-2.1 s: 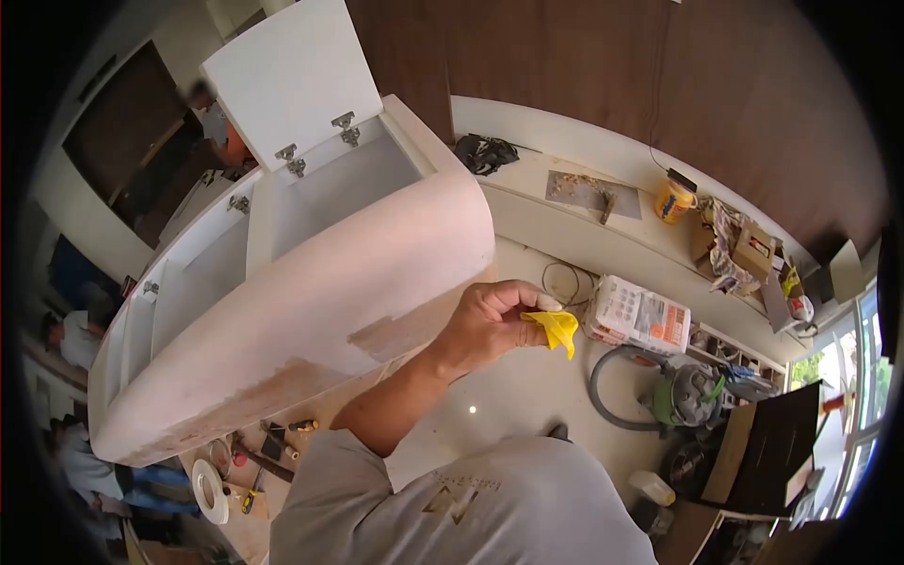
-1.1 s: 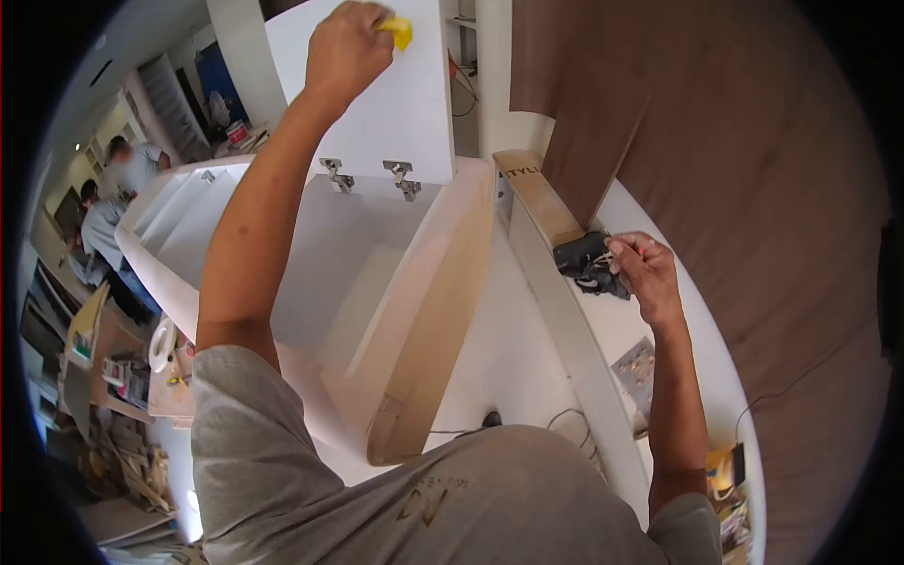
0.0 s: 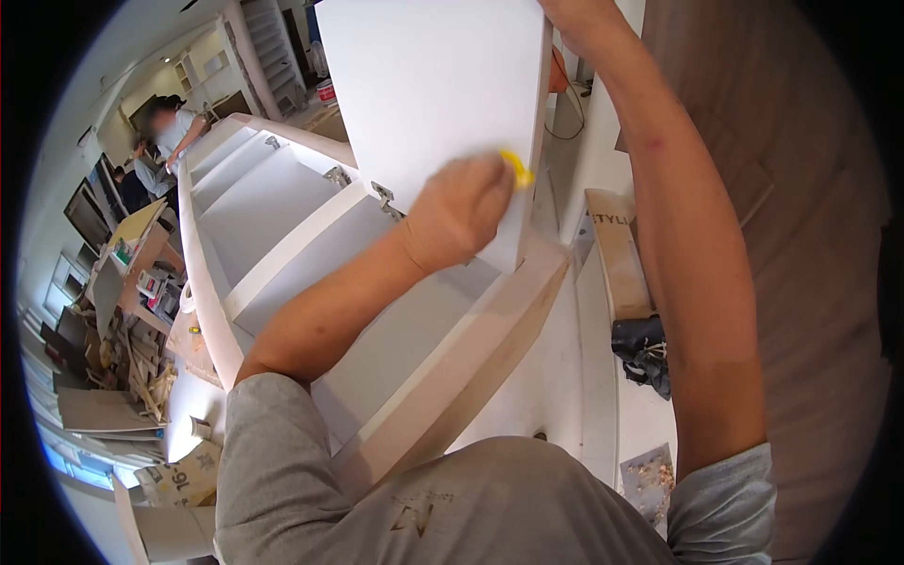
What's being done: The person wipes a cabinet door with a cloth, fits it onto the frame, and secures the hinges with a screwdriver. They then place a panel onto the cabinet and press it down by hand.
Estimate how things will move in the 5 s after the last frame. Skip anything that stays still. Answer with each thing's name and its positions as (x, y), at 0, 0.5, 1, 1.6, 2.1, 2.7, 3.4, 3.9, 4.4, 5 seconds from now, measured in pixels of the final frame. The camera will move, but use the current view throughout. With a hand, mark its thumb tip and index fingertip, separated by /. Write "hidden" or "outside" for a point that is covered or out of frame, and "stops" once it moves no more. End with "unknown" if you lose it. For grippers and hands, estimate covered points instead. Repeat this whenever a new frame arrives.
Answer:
yellow cloth: (517, 169) (521, 209) (523, 175) (521, 166) (518, 180) (524, 201) (524, 159) (519, 105) (538, 150) (408, 28)
left hand: (496, 193)/(507, 172) (497, 221)/(503, 209) (492, 207)/(507, 183) (491, 194)/(506, 167) (487, 206)/(501, 181) (500, 221)/(504, 208) (493, 191)/(506, 164) (488, 112)/(504, 93) (503, 160)/(528, 133) (404, 34)/(402, 33)

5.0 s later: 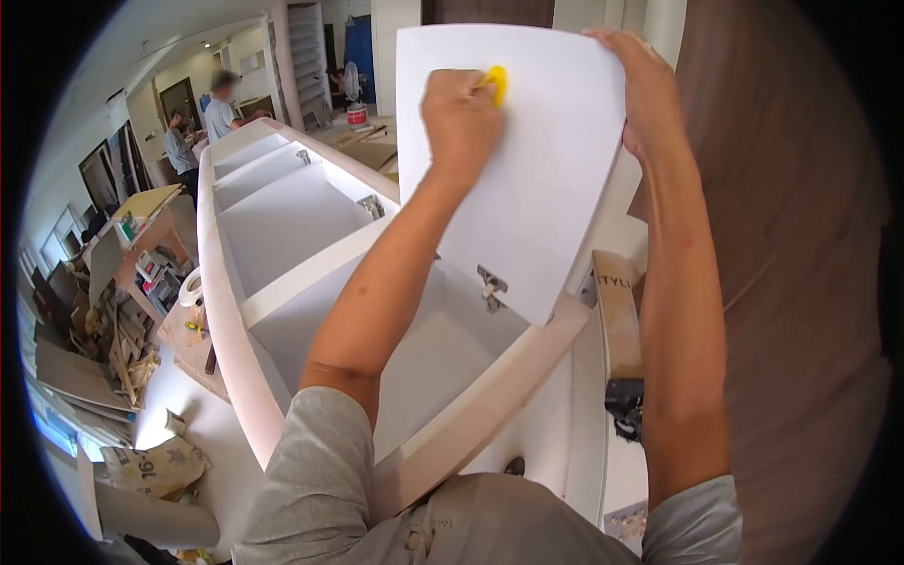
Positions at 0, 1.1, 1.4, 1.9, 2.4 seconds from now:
yellow cloth: (496, 83) (501, 31) (524, 31) (499, 41) (614, 118)
left hand: (492, 89)/(490, 87) (500, 33)/(494, 33) (513, 35)/(517, 32) (490, 42)/(489, 38) (596, 104)/(601, 104)

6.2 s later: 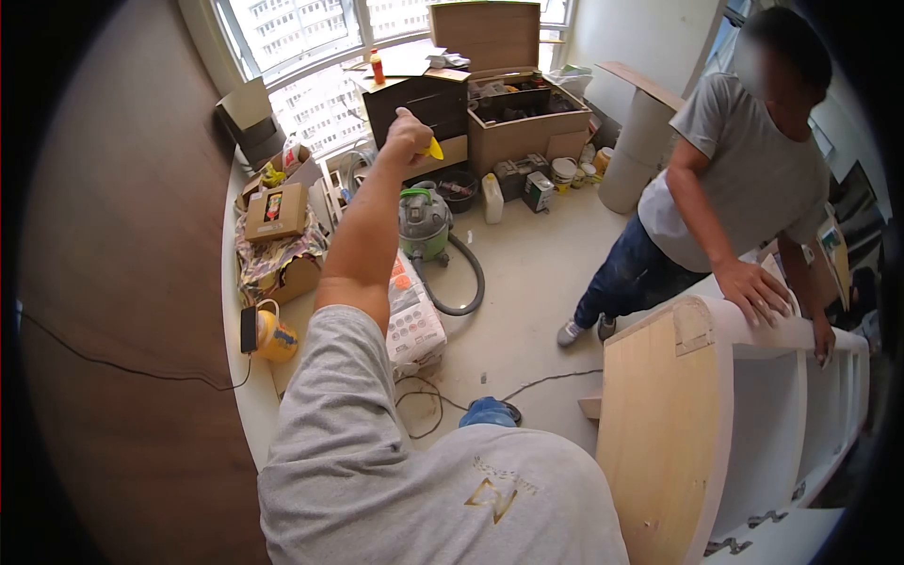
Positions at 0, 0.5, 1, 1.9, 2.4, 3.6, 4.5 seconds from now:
yellow cloth: hidden (463, 318) (532, 359) (785, 493) (778, 530) (734, 552) (745, 558)

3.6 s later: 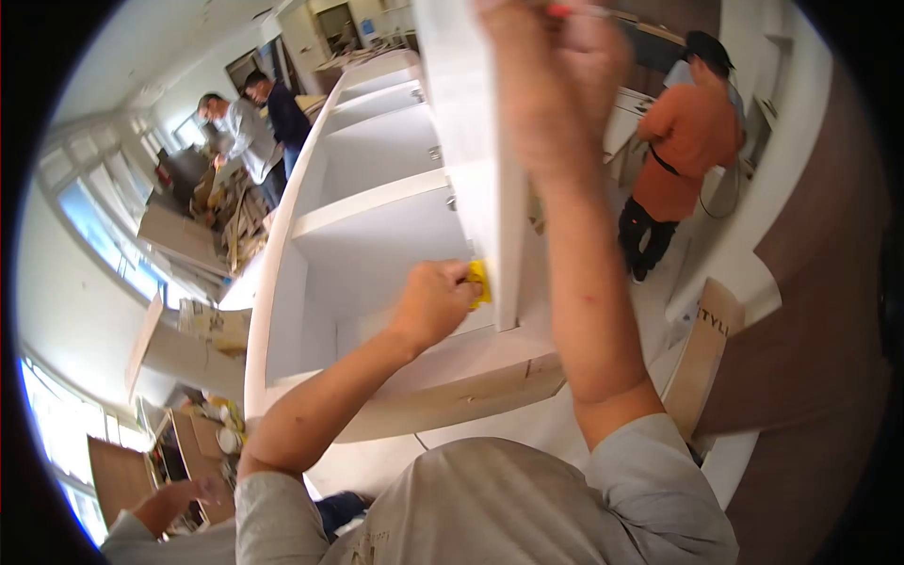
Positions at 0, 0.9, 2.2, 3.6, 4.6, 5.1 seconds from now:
yellow cloth: (479, 281) (484, 260) (444, 123) (455, 175) stops
white hinged cabinet door: (473, 148) (468, 130) (488, 113) (492, 122) (472, 124) (448, 125)
left hand: (475, 286)/(476, 285) (465, 247)/(466, 247) (436, 126)/(439, 129) (450, 174)/(449, 179) (453, 177)/(450, 178) (454, 183)/(452, 184)
right hand: outside outside outside outside outside outside/(485, 8)

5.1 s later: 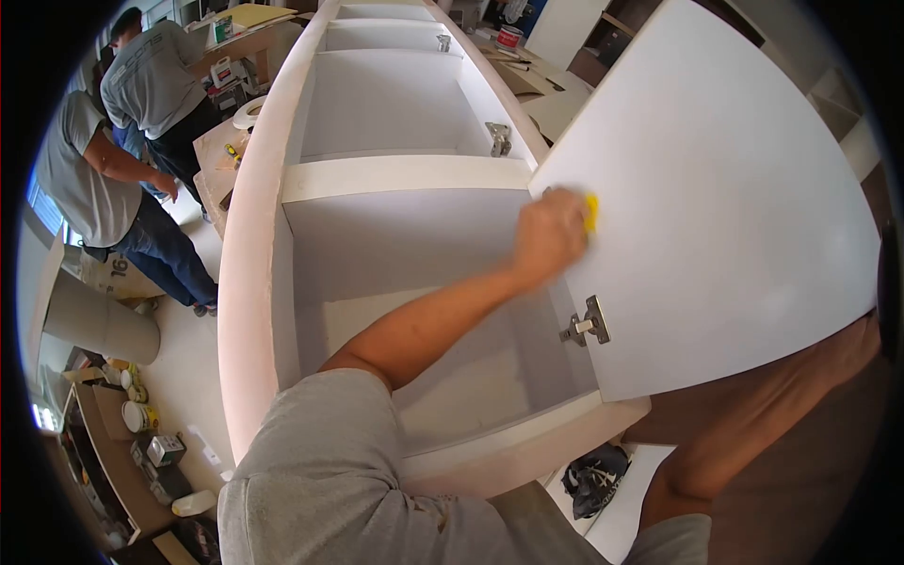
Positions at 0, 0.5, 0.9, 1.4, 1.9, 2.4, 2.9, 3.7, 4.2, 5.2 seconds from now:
yellow cloth: (590, 213) (591, 262) (592, 218) (628, 190) (617, 164) (649, 219) (704, 79) (829, 241) (870, 275) (699, 161)
white hinged cabinet door: (699, 212) (707, 222) (708, 219) (710, 211) (710, 216) (707, 215) (736, 216) (750, 220) (775, 249) (759, 245)
left hand: (577, 213)/(579, 216) (580, 257)/(581, 254) (586, 234)/(594, 233) (620, 191)/(618, 193) (615, 174)/(606, 178) (632, 202)/(627, 202) (705, 87)/(701, 89) (808, 182)/(804, 186) (847, 274)/(853, 276) (702, 175)/(697, 178)

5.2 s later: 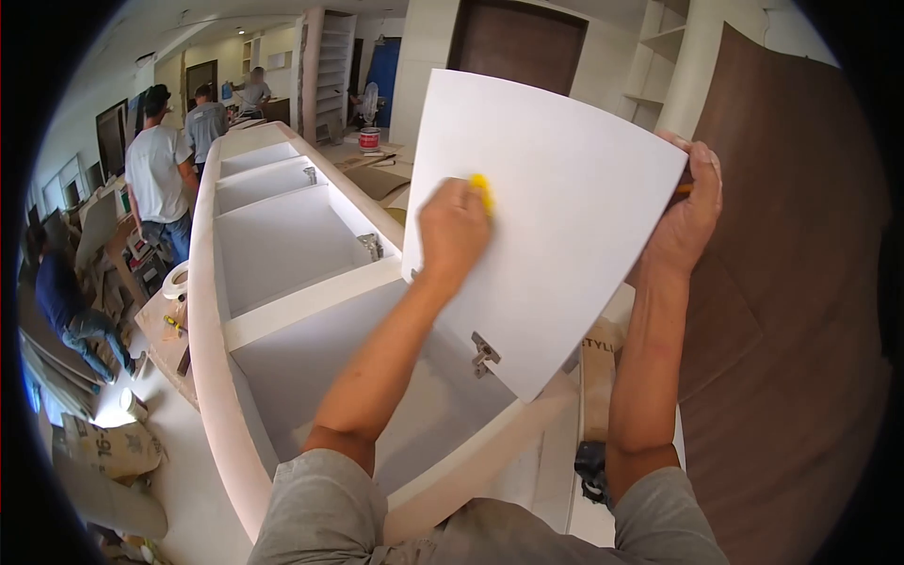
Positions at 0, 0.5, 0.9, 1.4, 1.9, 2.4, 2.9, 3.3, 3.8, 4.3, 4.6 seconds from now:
yellow cloth: (482, 194) (554, 132) (540, 135) (535, 126) (543, 99) (447, 116) (512, 285) (515, 245) (517, 252) (512, 251) (509, 247)
left hand: (488, 202)/(487, 206) (536, 139)/(530, 145) (531, 129)/(522, 133) (522, 124)/(515, 131) (552, 105)/(543, 115) (437, 118)/(437, 124) (498, 278)/(494, 280) (509, 249)/(501, 256) (510, 257)/(508, 261) (507, 255)/(501, 262) (505, 251)/(498, 256)

